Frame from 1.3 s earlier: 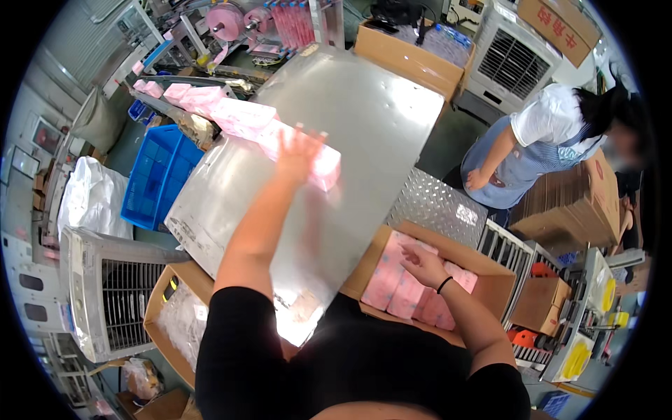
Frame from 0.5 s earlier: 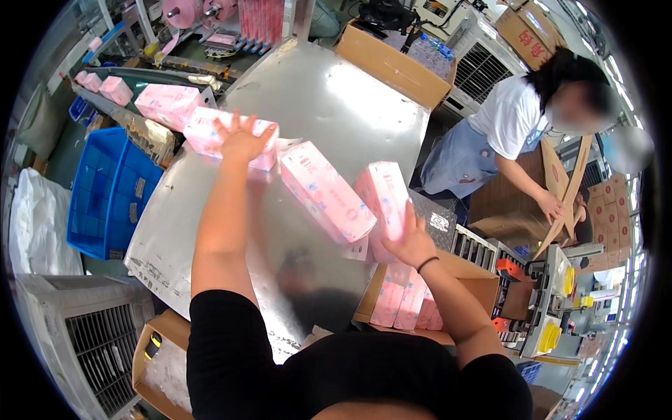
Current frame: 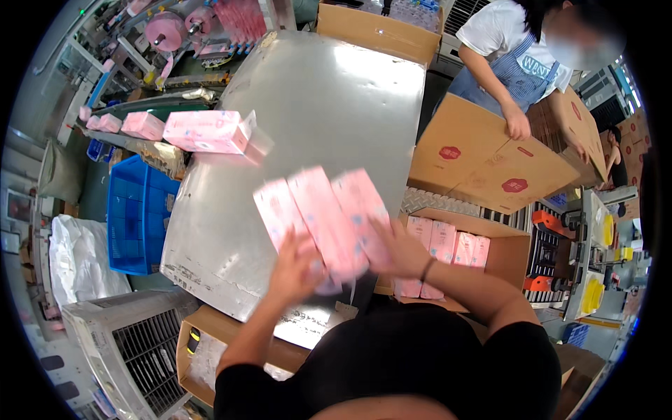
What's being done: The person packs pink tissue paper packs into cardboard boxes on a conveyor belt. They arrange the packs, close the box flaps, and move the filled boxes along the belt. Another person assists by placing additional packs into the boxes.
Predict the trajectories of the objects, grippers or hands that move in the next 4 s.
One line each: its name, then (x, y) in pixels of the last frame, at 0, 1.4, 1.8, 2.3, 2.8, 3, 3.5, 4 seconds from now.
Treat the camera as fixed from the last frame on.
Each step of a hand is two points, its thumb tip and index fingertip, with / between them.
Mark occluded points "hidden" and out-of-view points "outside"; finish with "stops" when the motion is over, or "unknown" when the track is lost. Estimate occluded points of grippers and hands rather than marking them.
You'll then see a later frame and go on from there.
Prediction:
pink tissue pack: (363, 213) (472, 264) (473, 263) hidden hidden hidden hidden hidden
pink tissue pack: (327, 223) (446, 259) (439, 256) hidden hidden hidden hidden hidden
pink tissue pack: (285, 220) (429, 253) (416, 253) hidden hidden hidden hidden hidden
cardboard box with red logo: (454, 258) (454, 258) (468, 263) (511, 252) (507, 256) (534, 245) (550, 244) (613, 285)
left hand: (325, 270)/(318, 252) (453, 284)/(453, 262) (400, 250)/(375, 226) (483, 265)/(496, 232) (476, 250)/(460, 236) (509, 235)/(497, 218) (528, 238)/(517, 236) (471, 308)/(467, 303)
right hand: (373, 265)/(374, 217) (484, 280)/(484, 257) (527, 268)/(527, 260) (530, 246)/(531, 238) (525, 267)/(532, 251) (546, 254)/(554, 243) (525, 286)/(533, 271) (517, 390)/(525, 388)

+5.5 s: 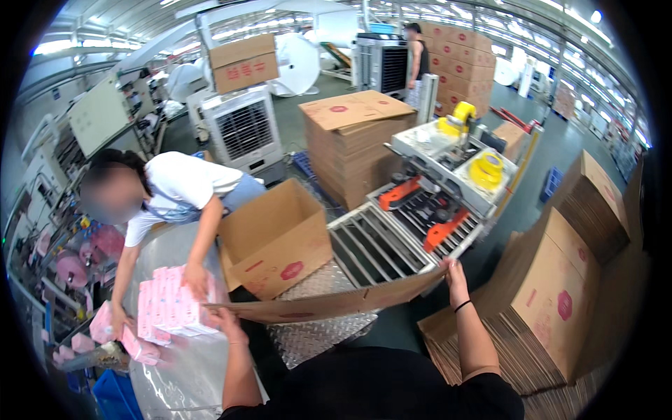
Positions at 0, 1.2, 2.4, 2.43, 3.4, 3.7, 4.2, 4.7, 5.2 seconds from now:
cardboard box with red logo: (331, 301) (326, 279) (341, 262) (335, 271) (299, 311) (299, 295) (292, 309) (292, 303) (292, 303)
clear plastic adhesive hooks: hidden hidden hidden hidden hidden outside outside (236, 326) (272, 311)
left hand: (221, 307)/(212, 304) (334, 330)/(330, 335) (269, 297)/(279, 302) (271, 295)/(281, 300) outside outside outside (237, 329)/(236, 327) (272, 310)/(265, 308)
right hand: (456, 264)/(448, 262) (345, 267)/(339, 263) (329, 292)/(316, 283) (322, 303)/(308, 293) (346, 288)/(343, 280) (338, 261)/(330, 237) (270, 304)/(259, 296) (234, 314)/(231, 315) (288, 277)/(285, 276)

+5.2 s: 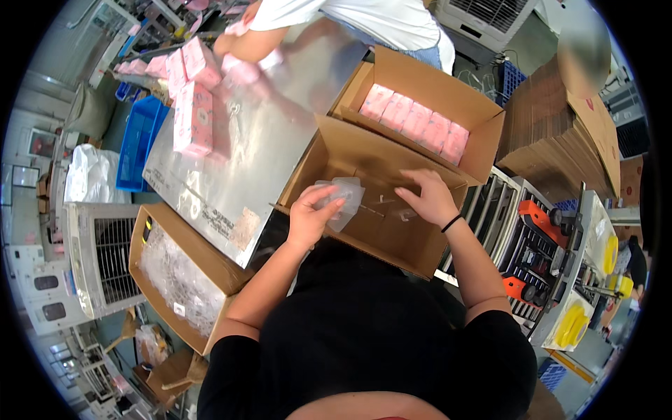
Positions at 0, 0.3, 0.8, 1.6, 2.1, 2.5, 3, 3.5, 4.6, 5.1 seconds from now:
clear plastic adhesive hooks: (340, 202) (266, 227) hidden hidden hidden hidden hidden hidden hidden hidden
left hand: (342, 202)/(338, 189) (262, 223)/(253, 213) (213, 356)/(210, 350) (267, 415)/(268, 414) (243, 403)/(248, 402) (167, 377)/(170, 376) (177, 383)/(183, 385) (118, 333)/(121, 334) (75, 271)/(76, 273) (70, 237)/(71, 237)
right hand: (395, 189)/(395, 182) (393, 190)/(397, 186) (258, 248)/(251, 231) (247, 216)/(253, 204) (180, 250)/(186, 239) (156, 296)/(160, 294) (116, 306)/(118, 301) (104, 259)/(106, 254) (63, 208)/(65, 206) (55, 187)/(55, 186)

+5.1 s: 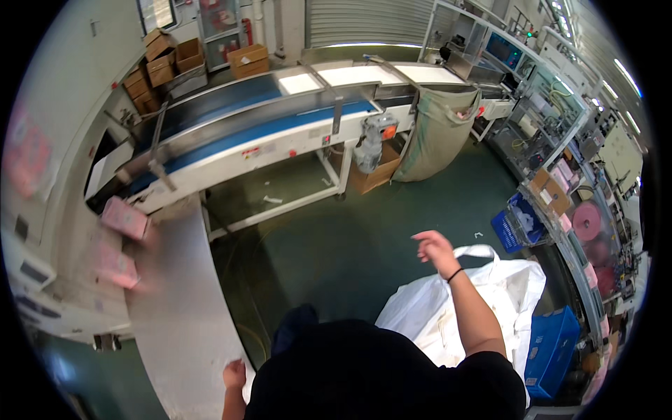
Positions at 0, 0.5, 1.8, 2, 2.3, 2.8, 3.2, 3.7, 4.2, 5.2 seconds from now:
large white bulk bag: (467, 310) (467, 310) (467, 310) (467, 310) (467, 310) (467, 310) (457, 349) (454, 358) (488, 343) (488, 343)
left hand: (241, 363)/(238, 360) (232, 241)/(232, 242) (259, 145)/(256, 149) (252, 129)/(250, 131) (267, 113)/(264, 114) (344, 208)/(340, 205) (461, 274)/(457, 272) outside outside unknown
right hand: (425, 249)/(417, 240) (389, 221)/(389, 220) (378, 196)/(376, 200) (376, 211)/(373, 215) (342, 268)/(345, 283) (297, 335)/(291, 344) (295, 419)/outside outside outside unknown

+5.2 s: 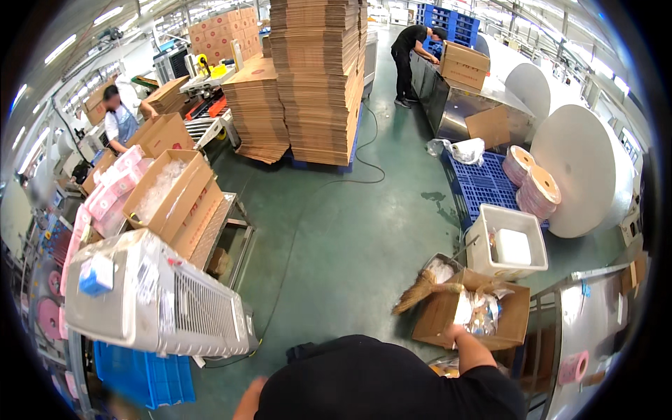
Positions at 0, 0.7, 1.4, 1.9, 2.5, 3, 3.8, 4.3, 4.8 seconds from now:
left hand: (261, 378)/(258, 377) (218, 184)/(216, 183) (167, 174)/(162, 179) (177, 188)/(172, 195) (164, 200)/(168, 207) (132, 165)/(131, 173) (152, 152)/(148, 156) (145, 133)/(144, 137) (144, 156)/(131, 163)
right hand: (434, 328)/(437, 325) (381, 233)/(386, 236) (251, 122)/(251, 124) (228, 122)/(229, 125) (168, 108)/(164, 109) (147, 115)/(143, 115) (179, 161)/(181, 163) (151, 120)/(147, 125) (140, 144)/(141, 153)

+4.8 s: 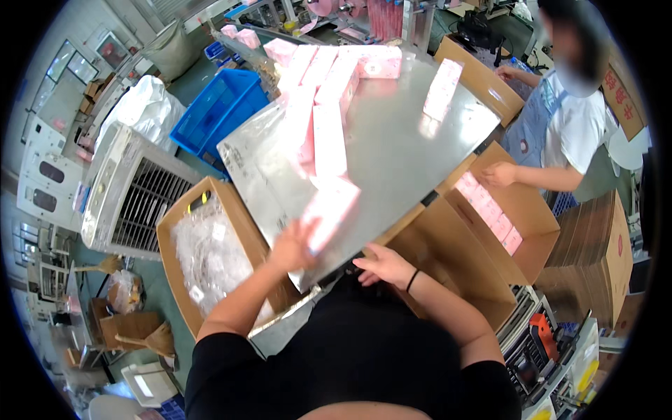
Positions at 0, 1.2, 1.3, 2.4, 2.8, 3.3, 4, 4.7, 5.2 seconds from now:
row of pink tissue packs: hidden (330, 175) (330, 175) (462, 275) (444, 286) (425, 291) stops
pink tissue pack: hidden (286, 127) (276, 147) (428, 220) (427, 241) (406, 254) hidden hidden hidden
pink tissue pack: hidden (393, 125) (396, 137) (503, 321) (469, 323) (456, 320) hidden hidden hidden
pink tissue pack: hidden hidden hidden hidden hidden hidden (342, 130) (351, 156) (386, 226)
left hand: (319, 262)/(315, 221) (254, 168)/(259, 145) (246, 183)/(258, 161) (390, 239)/(398, 221) (404, 266)/(437, 253) (438, 261)/(441, 249) (330, 220)/(324, 201) (326, 229)/(317, 210) (323, 226)/(316, 205)
right hand: (358, 262)/(359, 250) (398, 143)/(415, 113) (406, 157)/(420, 123) (496, 344)/(518, 333) (444, 314)/(471, 307) (449, 278)/(457, 275) (415, 262)/(421, 252) (368, 186)/(378, 143) (404, 251)/(426, 211)

